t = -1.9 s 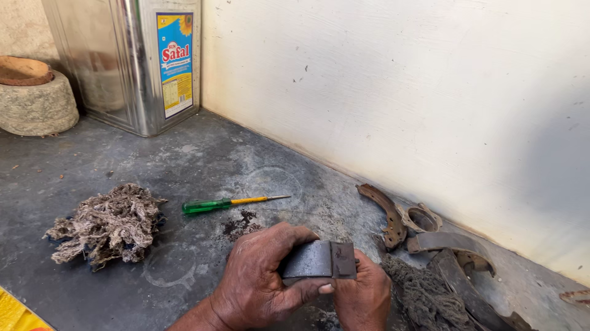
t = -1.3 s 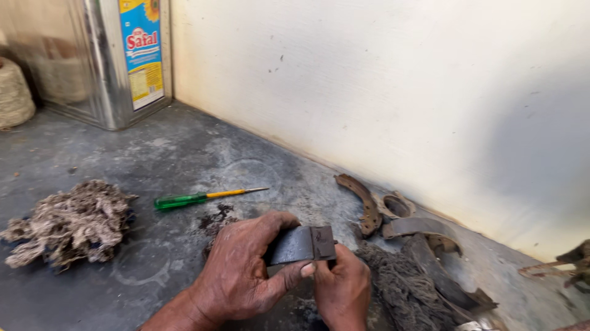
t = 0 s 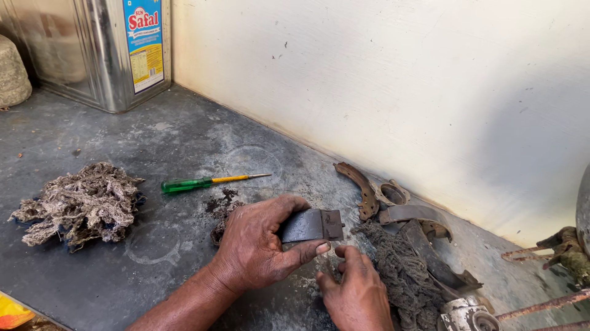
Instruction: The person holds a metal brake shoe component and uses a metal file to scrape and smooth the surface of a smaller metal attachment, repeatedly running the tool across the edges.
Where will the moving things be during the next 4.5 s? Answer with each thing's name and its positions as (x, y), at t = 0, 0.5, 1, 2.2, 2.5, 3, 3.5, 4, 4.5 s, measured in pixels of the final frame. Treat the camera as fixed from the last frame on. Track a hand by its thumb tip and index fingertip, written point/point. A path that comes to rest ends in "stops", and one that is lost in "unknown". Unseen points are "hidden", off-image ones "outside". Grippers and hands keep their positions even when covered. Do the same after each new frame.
curved metal brake shoe: (310, 226) (313, 230) (310, 235) (307, 254) (314, 252) (309, 253) (311, 252) (304, 255) (310, 254)
flat metal file: hidden (317, 274) (337, 264) (329, 283) (318, 270) (320, 280) (324, 275) (315, 266) (326, 262)
left hand: (325, 248)/(303, 205) (327, 253)/(306, 210) (324, 256)/(316, 209) (304, 274)/(297, 245) (316, 272)/(306, 243) (308, 274)/(296, 247) (309, 275)/(298, 246) (305, 278)/(295, 246) (313, 273)/(297, 245)
right hand: (322, 276)/(341, 250) (321, 287)/(325, 264) (318, 257)/(329, 244) (325, 295)/(331, 275) (322, 285)/(318, 276) (318, 291)/(319, 272) (326, 286)/(327, 267) (321, 279)/(318, 258) (320, 271)/(322, 260)

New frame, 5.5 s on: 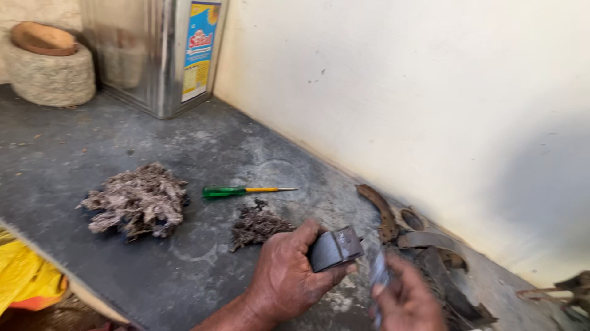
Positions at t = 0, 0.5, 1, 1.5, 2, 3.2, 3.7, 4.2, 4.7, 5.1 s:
curved metal brake shoe: (332, 249) (337, 251) (330, 235) (329, 244) (336, 247) (352, 248) (355, 245) (353, 243) (354, 238) (355, 237)
flat metal file: (378, 280) (362, 255) (358, 249) (353, 247) (348, 231) (377, 237) (382, 234) (378, 248) (373, 234) (381, 222)
left hand: (351, 268)/(323, 248) (344, 253)/(328, 251) (336, 240)/(318, 235) (334, 254)/(320, 246) (340, 254)/(326, 242) (350, 256)/(339, 247) (350, 253)/(339, 245) (350, 254)/(342, 245) (352, 248)/(342, 238) (352, 245)/(343, 240)
right hand: (377, 288)/(388, 264) (369, 271)/(363, 235) (365, 273)/(362, 233) (353, 258)/(352, 217) (365, 257)/(361, 218) (389, 262)/(387, 224) (389, 253)/(389, 217) (386, 259)/(382, 233) (384, 252)/(381, 217) (385, 240)/(385, 211)

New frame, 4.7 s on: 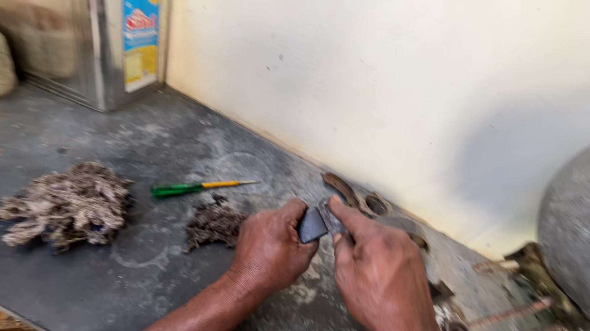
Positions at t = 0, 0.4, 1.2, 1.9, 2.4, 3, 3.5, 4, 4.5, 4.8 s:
flat metal file: (331, 219) (339, 206) (328, 209) (330, 217) (328, 215) (325, 220) (364, 213) (343, 233) (339, 228) (362, 237)
left hand: (311, 236)/(301, 226) (311, 232)/(301, 228) (308, 228)/(300, 224) (310, 228)/(301, 216) (326, 233)/(308, 203) (319, 237)/(309, 203) (310, 224)/(301, 215) (309, 234)/(304, 226) (313, 235)/(309, 232) (313, 240)/(307, 230)
right hand: (342, 237)/(338, 200) (343, 225)/(343, 195) (339, 238)/(339, 209) (335, 238)/(338, 202) (337, 234)/(337, 199) (339, 245)/(332, 198) (371, 242)/(379, 189) (355, 263)/(347, 214) (352, 253)/(347, 218) (370, 259)/(370, 212)

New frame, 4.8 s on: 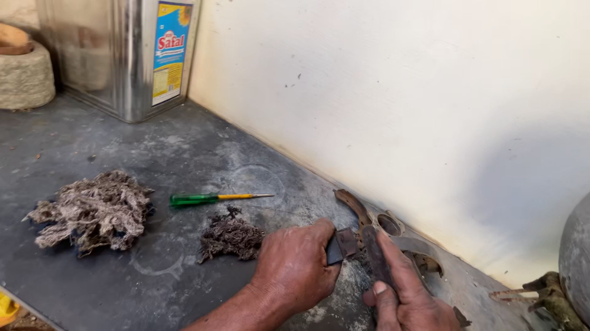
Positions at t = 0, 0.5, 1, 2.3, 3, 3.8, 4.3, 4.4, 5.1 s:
curved metal brake shoe: (339, 246) (334, 245) (333, 250) (336, 249) (338, 264) (332, 266) (333, 264) (327, 255) (321, 268)
flat metal file: (377, 259) (361, 258) (351, 261) (346, 243) (358, 289) (348, 281) (348, 287) (344, 277) (355, 287)
left hand: (329, 259)/(323, 249) (324, 259)/(320, 250) (328, 255)/(324, 249) (335, 260)/(325, 248) (326, 276)/(320, 261) (315, 277)/(311, 269) (318, 271)/(314, 275) (318, 263)/(311, 270) (320, 285)/(304, 273)
right hand: (385, 282)/(387, 235) (365, 278)/(377, 232) (359, 290)/(365, 244) (352, 275)/(354, 221) (356, 303)/(366, 255) (354, 309)/(362, 254) (352, 306)/(358, 259) (352, 317)/(361, 268) (352, 312)/(371, 263)

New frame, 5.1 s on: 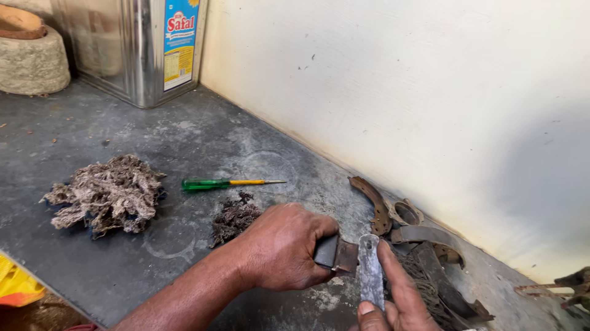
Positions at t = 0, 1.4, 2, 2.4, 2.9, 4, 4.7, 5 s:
flat metal file: (371, 274) (365, 282) (381, 276) (372, 299) (359, 299) (347, 278) (361, 276) (349, 279)
left hand: (333, 271)/(315, 258) (331, 278)/(315, 263) (331, 274)/(309, 261) (329, 277)/(311, 257) (327, 288)/(311, 269) (332, 274)/(315, 267) (324, 276)/(305, 263) (324, 273)/(306, 262)
right hand: (367, 299)/(387, 250) (368, 302)/(380, 251) (378, 304)/(392, 254) (377, 307)/(375, 267) (365, 322)/(360, 300) (352, 289)/(366, 305) (373, 305)/(373, 275) (368, 306)/(362, 268)

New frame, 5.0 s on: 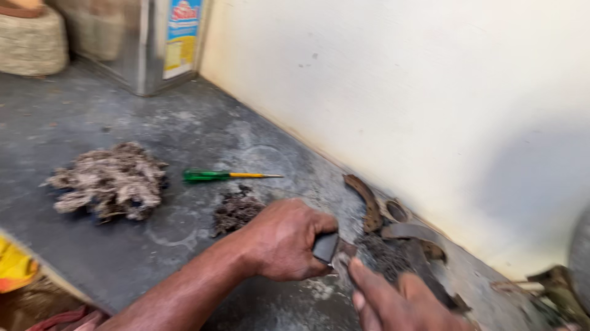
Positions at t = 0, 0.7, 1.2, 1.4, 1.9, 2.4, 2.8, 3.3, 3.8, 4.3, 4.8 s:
curved metal brake shoe: (331, 248) (327, 250) (327, 237) (328, 239) (330, 238) (330, 240) (324, 233) (329, 238) (329, 237) (327, 232) (326, 238)
flat metal file: (346, 271) (349, 255) (371, 263) (365, 251) (362, 263) (362, 259) (357, 255) (361, 262) stops
left hand: (327, 263)/(311, 252) (333, 269)/(318, 249) (329, 256)/(313, 243) (335, 258)/(312, 242) (336, 260)/(315, 243) (339, 256)/(315, 245) (338, 250)/(315, 242) (330, 255)/(314, 241) (325, 252)/(308, 238) (330, 249)/(307, 239) (333, 256)/(311, 243)
right hand: (363, 296)/(358, 261) (365, 284)/(361, 251) (379, 287)/(382, 257) (375, 277)/(377, 245) (365, 274)/(372, 242) (367, 275)/(375, 244) (368, 277)/(373, 242) (366, 273)/(367, 243) (368, 274)/(375, 245) (366, 272)/(374, 244) (359, 272)/(369, 242)

